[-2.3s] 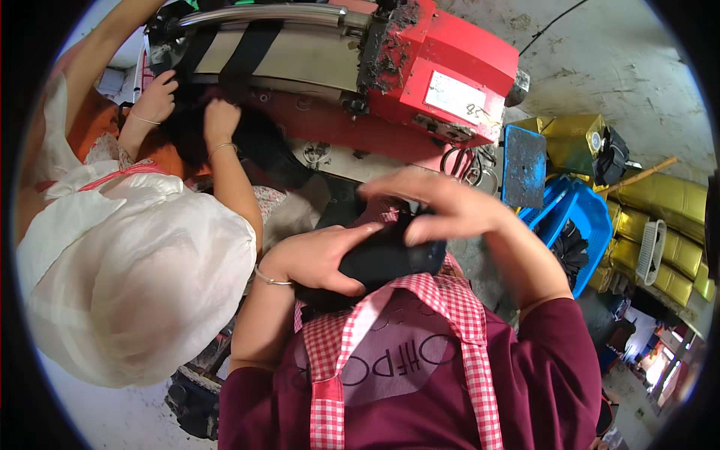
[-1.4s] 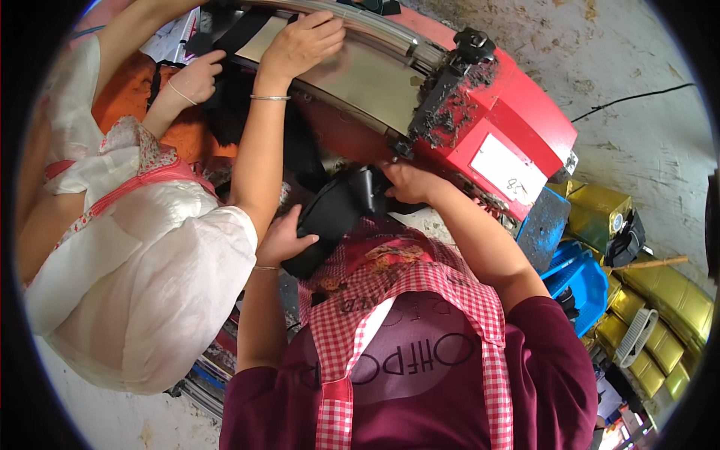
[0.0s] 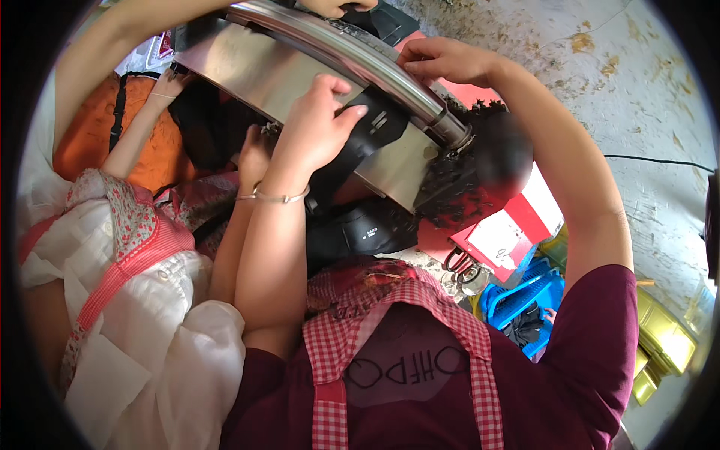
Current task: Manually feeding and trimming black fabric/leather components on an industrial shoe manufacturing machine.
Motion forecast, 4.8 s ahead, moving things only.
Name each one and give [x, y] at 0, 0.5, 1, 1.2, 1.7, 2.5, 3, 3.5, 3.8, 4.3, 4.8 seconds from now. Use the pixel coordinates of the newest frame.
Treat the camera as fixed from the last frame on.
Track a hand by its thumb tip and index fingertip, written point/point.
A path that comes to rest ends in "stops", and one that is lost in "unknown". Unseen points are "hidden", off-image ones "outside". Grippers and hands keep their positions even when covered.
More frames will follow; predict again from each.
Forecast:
black leather piece: [388, 25] [439, 49] [468, 52] hidden hidden hidden hidden hidden hidden hidden hidden
black leather piece: [358, 141] [371, 129] [411, 80] [427, 61] [441, 51] hidden hidden hidden hidden hidden hidden
black leather piece: hidden hidden [357, 212] [362, 153] [361, 137] [414, 56] [433, 44] hidden hidden hidden hidden
black leather piece: hidden hidden hidden hidden hidden [357, 136] [371, 132] [405, 88] [425, 64] [445, 46] [455, 44]
black leather piece: hidden hidden hidden hidden hidden hidden hidden [370, 200] [374, 149] [363, 126] hidden
left hand: [361, 115]/[340, 92] [363, 235]/[352, 209] [352, 211]/[351, 182] [372, 136]/[345, 108] [358, 222]/[344, 207] [362, 120]/[338, 94] [354, 228]/[344, 209] [364, 210]/[357, 181] [372, 148]/[354, 122] [358, 218]/[344, 191] [338, 198]/[341, 176]
right hand: [404, 71]/[400, 74] outside outside [419, 59]/[409, 45] outside/[456, 5] [417, 56]/[407, 57] outside unknown

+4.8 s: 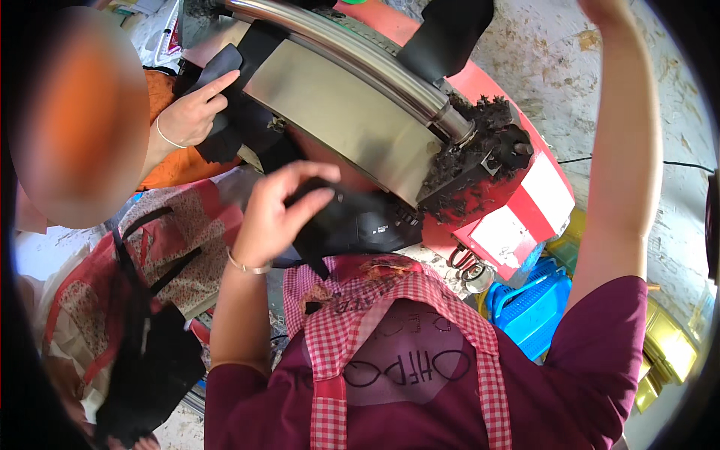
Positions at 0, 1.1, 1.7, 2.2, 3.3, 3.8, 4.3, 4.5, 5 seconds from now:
black leather piece: [321, 219] hidden [428, 43] hidden hidden hidden hidden hidden hidden
black leather piece: hidden [348, 172] [367, 133] hidden [414, 41] [426, 39] hidden hidden hidden
black leather piece: hidden hidden hidden [335, 169] [341, 122] [377, 86] [423, 47] [411, 47] [425, 40]
black leather piece: hidden hidden hidden hidden hidden [344, 164] [342, 123] [342, 123] hidden
left hand: [329, 202]/[331, 178] [333, 162]/[330, 152] [369, 224]/[362, 194] [322, 169]/[316, 143] [374, 217]/[361, 190] [343, 166]/[330, 146] [324, 218]/[305, 188] [365, 241]/[359, 220] [348, 214]/[336, 182]
right hand: outside outside [440, 1]/[434, 1] unknown

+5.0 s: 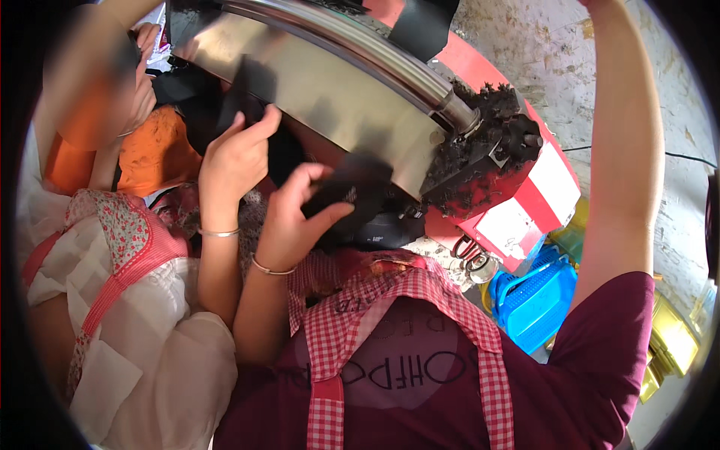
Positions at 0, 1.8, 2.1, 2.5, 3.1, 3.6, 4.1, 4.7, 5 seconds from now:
black leather piece: [349, 197] hidden [409, 43] [435, 33] [428, 31] hidden hidden hidden hidden
black leather piece: hidden [347, 178] [353, 129] [346, 118] hidden hidden [414, 40] hidden hidden
black leather piece: hidden hidden hidden hidden hidden [381, 255] [336, 115] [368, 82] [386, 64]
left hand: [348, 206]/[335, 173] [335, 197]/[330, 178] [359, 118]/[337, 109] [343, 191]/[324, 176] [353, 173]/[348, 161] [349, 248]/[348, 233] [330, 151]/[306, 117] [346, 234]/[358, 215] [343, 146]/[324, 116]

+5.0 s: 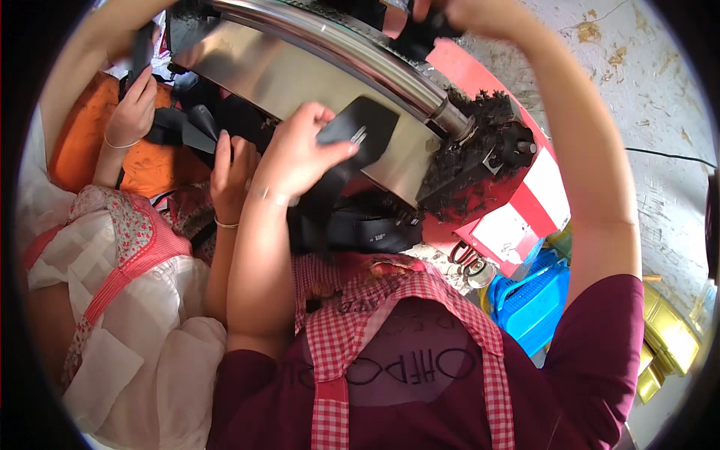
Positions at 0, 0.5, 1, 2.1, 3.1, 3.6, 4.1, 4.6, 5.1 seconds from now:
bundle of black leather pieces: hidden hidden hidden hidden hidden hidden hidden [405, 1] outside
black leather piece: [396, 71] [440, 38] [443, 40] hidden hidden hidden hidden hidden hidden
black leather piece: [347, 152] [357, 120] hidden [415, 47] hidden hidden hidden hidden hidden
black leather piece: hidden hidden [340, 202] [376, 114] [427, 41] [455, 25] hidden hidden hidden
black leather piece: hidden hidden hidden hidden [344, 129] [394, 93] [416, 34] [405, 3] hidden
black leather piece: hidden hidden hidden hidden hidden [380, 237] [368, 111] [377, 122] hidden
left hand: [350, 149]/[333, 119] [358, 226]/[350, 208] [345, 198]/[338, 190] [356, 239]/[353, 225] [338, 197]/[313, 168] [349, 237]/[366, 222] [362, 131]/[338, 89] [376, 71]/outside outside
right hand: [445, 13]/[427, 5] [443, 3]/outside outside outside [438, 23]/[441, 25] outside [413, 55]/[415, 53] [452, 11]/outside unknown

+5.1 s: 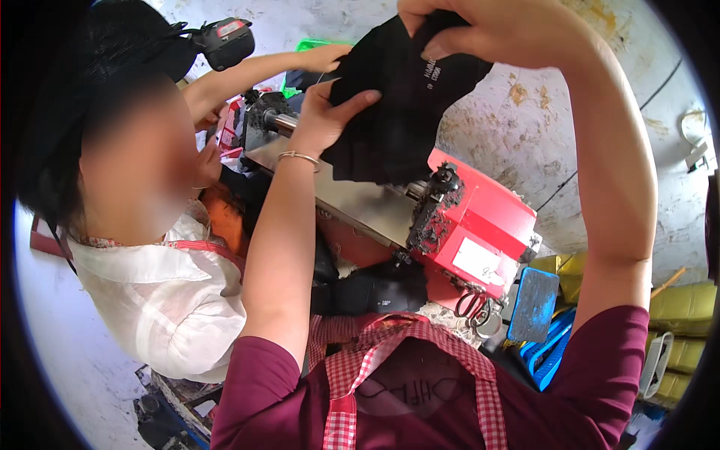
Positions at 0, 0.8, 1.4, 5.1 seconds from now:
bundle of black leather pieces: [394, 101] [546, 125] [491, 228] [464, 215]
left hand: [373, 110]/[366, 84] [515, 136]/[512, 118] [466, 212]/[481, 205] [346, 241]/[350, 232]
right hand: [432, 54]/[427, 37] [591, 109]/[576, 68] [470, 298]/[472, 280] [414, 82]/[402, 83]

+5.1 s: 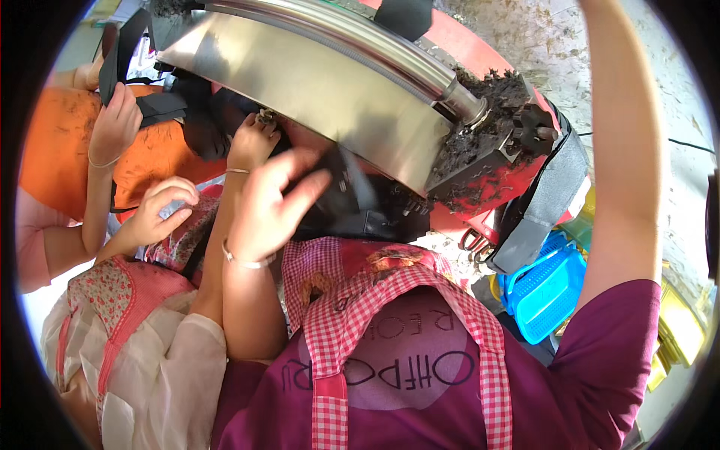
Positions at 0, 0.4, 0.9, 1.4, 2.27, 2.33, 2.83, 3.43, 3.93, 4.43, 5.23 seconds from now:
black leather piece: [343, 189] [323, 119] [356, 86] [373, 64] [404, 27] [406, 25] [427, 16] hidden hidden hidden hidden
black leather piece: hidden hidden hidden hidden [342, 124] [355, 104] [346, 103] [390, 58] [433, 22] [436, 7] hidden
black leather piece: hidden hidden hidden hidden hidden hidden hidden [341, 147] [351, 109] [385, 70] [445, 13]
left hand: [324, 186]/[330, 168] [328, 141]/[303, 117] [376, 197]/[368, 177] [367, 228]/[366, 219] [327, 125]/[312, 99] [336, 102]/[322, 78] [384, 186]/[370, 172] [333, 138]/[316, 109] [330, 167]/[304, 124] [366, 226]/[374, 208] [379, 201]/[368, 185]
right hand: outside [410, 29]/[412, 32] outside outside [418, 2]/[404, 2] [401, 34]/[393, 34] outside outside [439, 12]/[441, 2] unknown

